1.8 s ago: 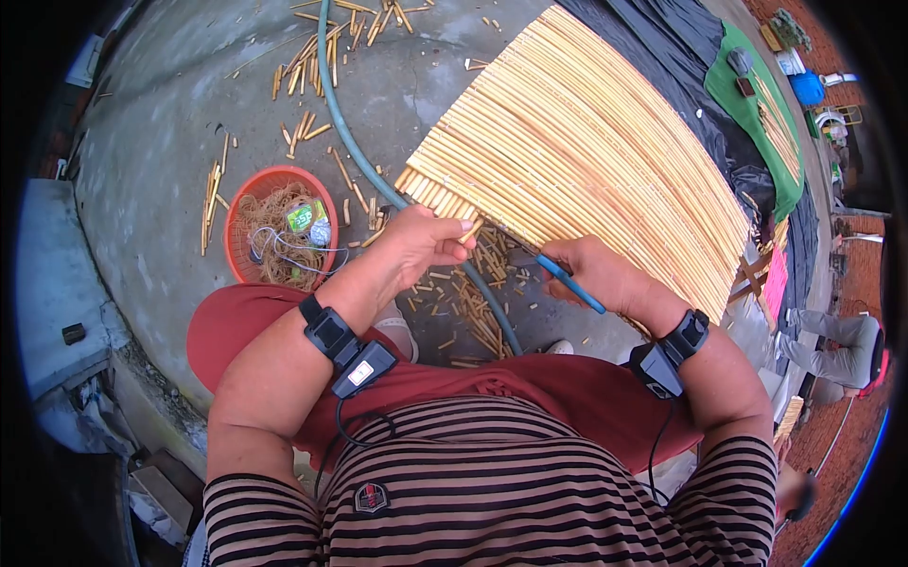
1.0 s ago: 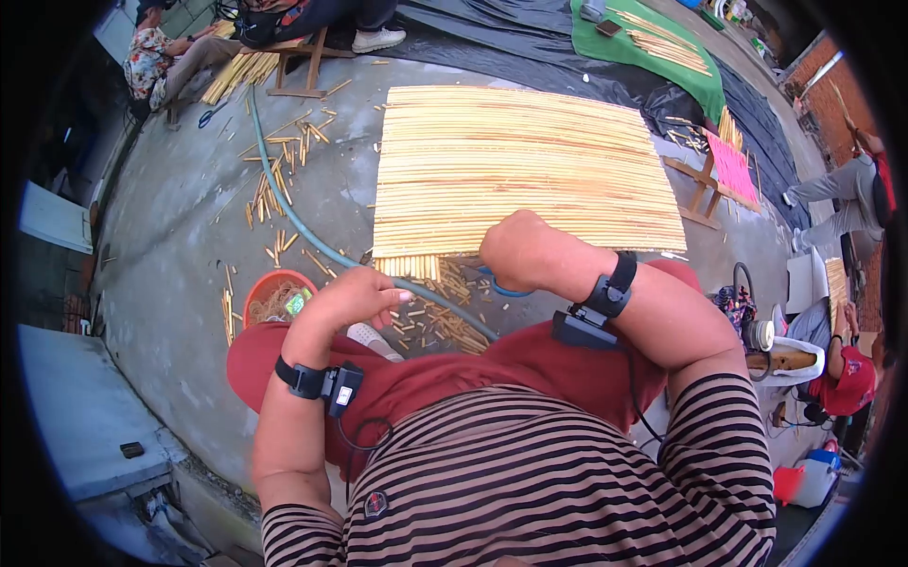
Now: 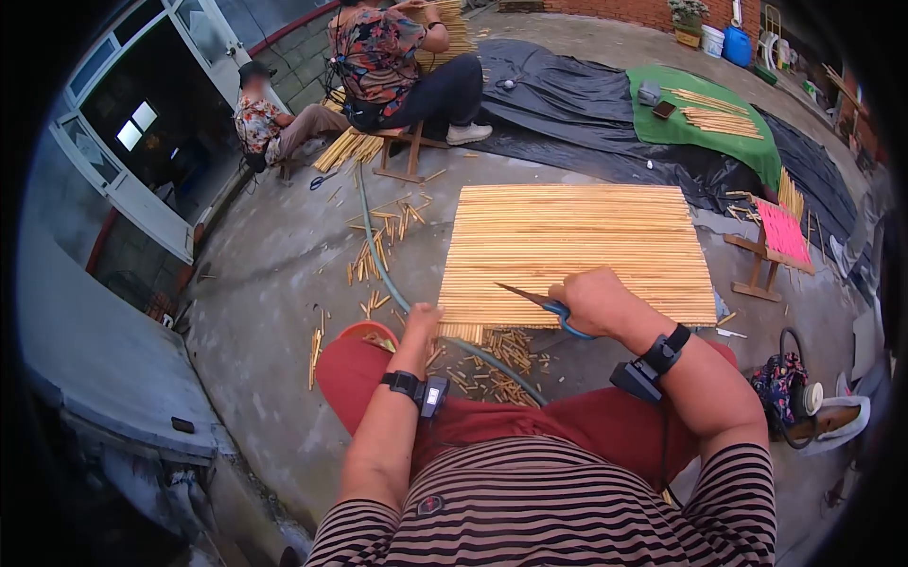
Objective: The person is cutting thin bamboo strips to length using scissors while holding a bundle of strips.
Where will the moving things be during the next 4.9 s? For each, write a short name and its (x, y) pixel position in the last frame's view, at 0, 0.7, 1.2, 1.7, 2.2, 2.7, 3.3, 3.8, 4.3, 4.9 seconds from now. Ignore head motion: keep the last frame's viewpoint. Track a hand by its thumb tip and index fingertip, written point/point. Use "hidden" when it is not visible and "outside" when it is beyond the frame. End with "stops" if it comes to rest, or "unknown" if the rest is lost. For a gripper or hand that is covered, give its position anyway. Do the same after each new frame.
blue-handled scissors: (550, 305) (519, 366) (511, 374) (506, 376) (608, 245) (659, 232) (538, 319) (520, 324) (502, 318) (502, 322)
left hand: (441, 308)/(432, 307) (494, 305)/(501, 302) (507, 328)/(513, 324) (503, 333)/(503, 338) (517, 353)/(527, 353) (519, 315)/(531, 318) (481, 344)/(488, 345) (470, 332)/(477, 331) (464, 327)/(468, 328) (464, 327)/(467, 329)
right hand: (570, 310)/(566, 305) (526, 353)/(517, 347) (523, 360)/(501, 353) (520, 366)/(489, 360) (596, 258)/(591, 248) (646, 228)/(644, 228) (534, 341)/(543, 335) (521, 339)/(535, 339) (499, 330)/(517, 332) (502, 337)/(518, 332)

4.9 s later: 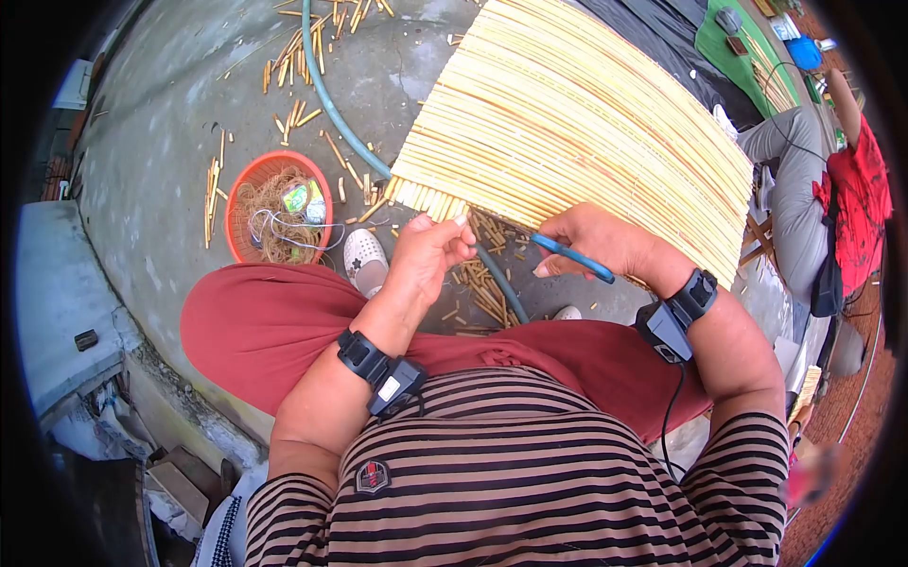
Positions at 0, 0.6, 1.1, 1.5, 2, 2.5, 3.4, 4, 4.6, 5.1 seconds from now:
right hand: (540, 271)/(562, 265) (544, 273)/(556, 274) (548, 273)/(556, 273) (544, 270)/(555, 267) (541, 276)/(549, 267) (567, 278)/(562, 277) (538, 274)/(545, 270) (560, 275)/(560, 276) (547, 267)/(545, 271) (537, 274)/(543, 269)

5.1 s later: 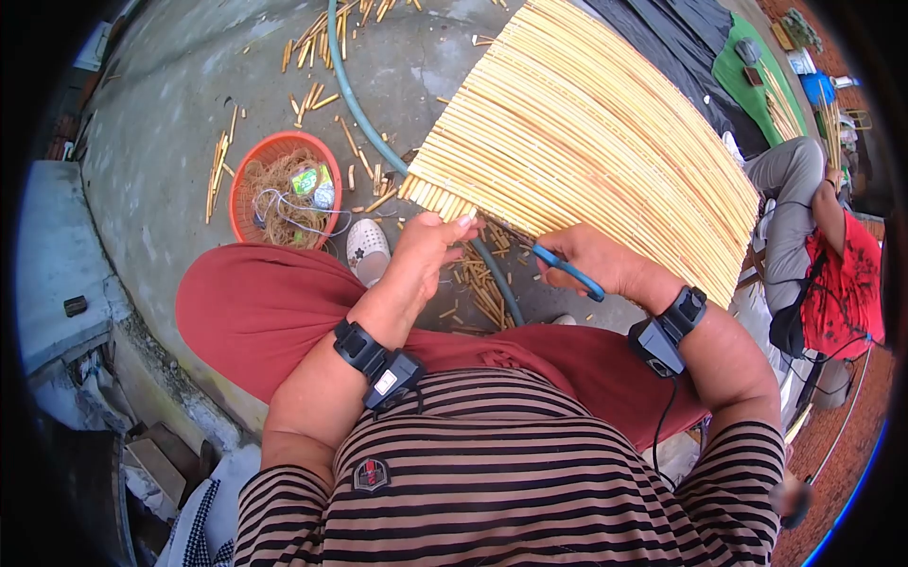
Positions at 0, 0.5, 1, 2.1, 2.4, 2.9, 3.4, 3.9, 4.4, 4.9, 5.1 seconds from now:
blue-handled scissors: (541, 252) (553, 262) (542, 251) (540, 251) (537, 250) (538, 254) (563, 259) (536, 247) (532, 248) (532, 253) (540, 248)
right hand: (548, 279)/(553, 275) (570, 290)/(561, 288) (556, 279)/(552, 280) (556, 280)/(548, 278) (550, 276)/(548, 276) (547, 281)/(548, 278) (577, 287)/(575, 288) (550, 275)/(544, 278) (541, 272)/(543, 273) (546, 279)/(541, 281) (554, 279)/(552, 279)

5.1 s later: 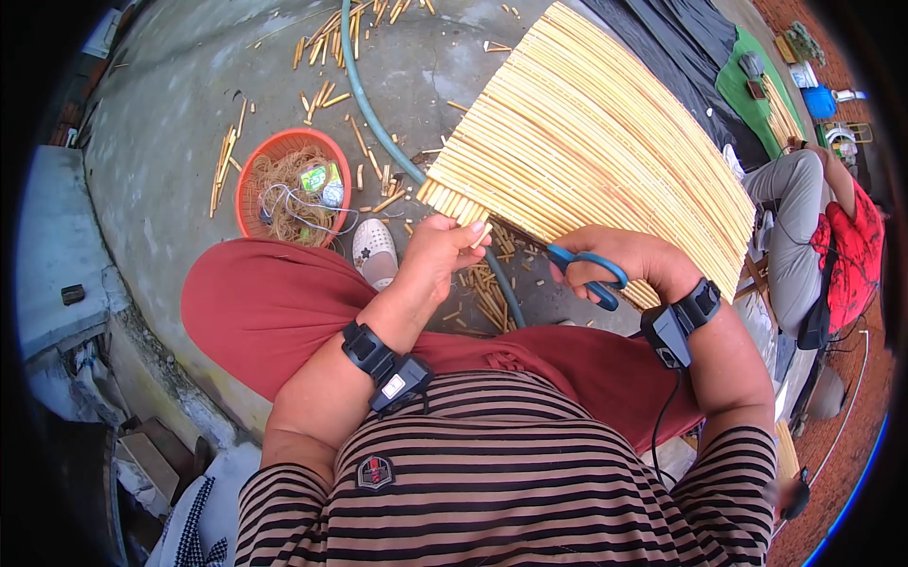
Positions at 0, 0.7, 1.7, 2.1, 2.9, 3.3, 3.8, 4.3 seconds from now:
blue-handled scissors: (556, 254) (552, 256) (552, 266) (554, 269) (539, 251) (539, 249) (539, 258) (550, 256)
left hand: (480, 222)/(480, 228) (476, 221)/(478, 225) (472, 221)/(470, 227) (468, 216)/(470, 218) (468, 217)/(469, 223) (467, 217)/(469, 225) (464, 211)/(463, 213) (462, 212)/(464, 219)
right hand: (570, 283)/(566, 284) (567, 284)/(561, 283) (566, 279)/(565, 271) (568, 298)/(558, 294) (551, 276)/(548, 281) (552, 275)/(549, 276) (548, 287)/(542, 287) (561, 279)/(557, 283)

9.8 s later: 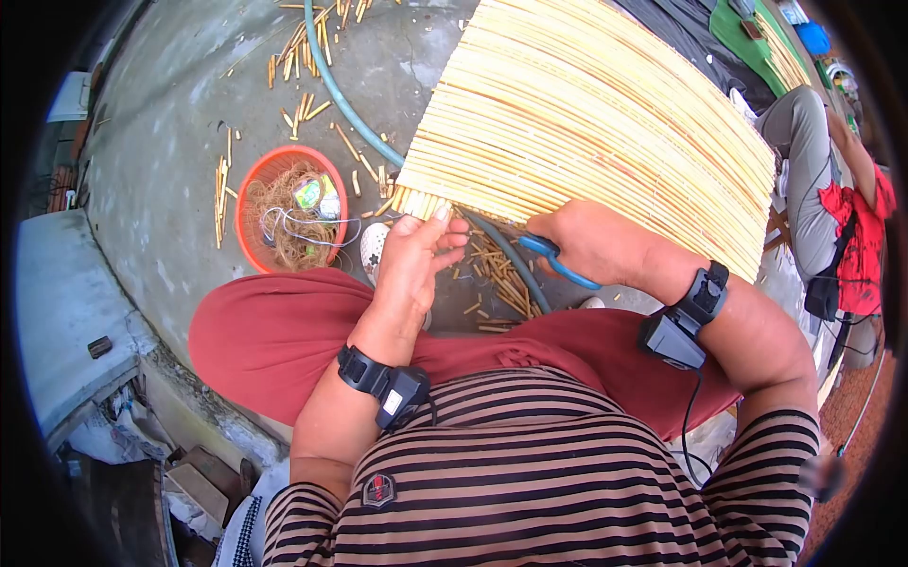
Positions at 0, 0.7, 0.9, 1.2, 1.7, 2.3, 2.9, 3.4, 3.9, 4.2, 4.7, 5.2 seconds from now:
blue-handled scissors: (531, 242) (534, 234) (529, 234) (530, 234) (528, 235) (527, 241) (523, 239) (525, 240) (530, 238) (547, 234) (530, 233) (520, 229)
right hand: (551, 259)/(553, 248) (555, 263)/(558, 262) (549, 262)/(551, 262) (553, 261)/(551, 261) (551, 265)/(548, 261) (544, 259)/(542, 248) (545, 268)/(543, 269) (545, 264)/(546, 256) (552, 270)/(552, 263) (574, 262)/(576, 261) (553, 261)/(552, 260) (541, 259)/(544, 257)

